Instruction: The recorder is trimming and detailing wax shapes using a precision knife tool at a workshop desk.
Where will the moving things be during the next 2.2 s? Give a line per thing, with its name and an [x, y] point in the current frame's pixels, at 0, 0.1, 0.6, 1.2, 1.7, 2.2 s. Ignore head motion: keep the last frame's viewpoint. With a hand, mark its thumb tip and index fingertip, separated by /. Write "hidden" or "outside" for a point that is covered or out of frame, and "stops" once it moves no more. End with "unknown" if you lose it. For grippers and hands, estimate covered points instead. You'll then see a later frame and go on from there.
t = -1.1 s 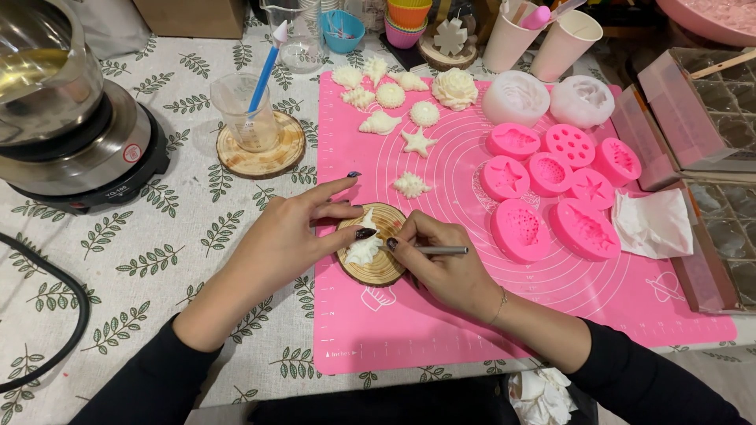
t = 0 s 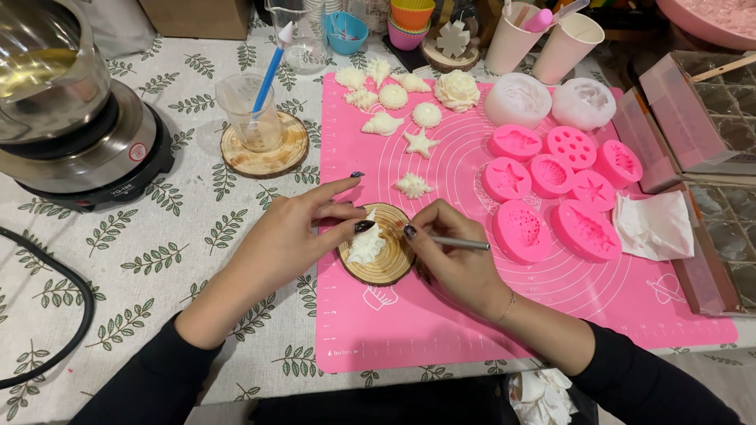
silver precision craft knife: [450, 241] [453, 239] [440, 252] [431, 255] [448, 243] [451, 247]
right hand: [412, 233]/[415, 236] [414, 230]/[415, 231] [407, 247]/[409, 250] [399, 248]/[403, 248] [410, 240]/[413, 245] [409, 239]/[406, 233]

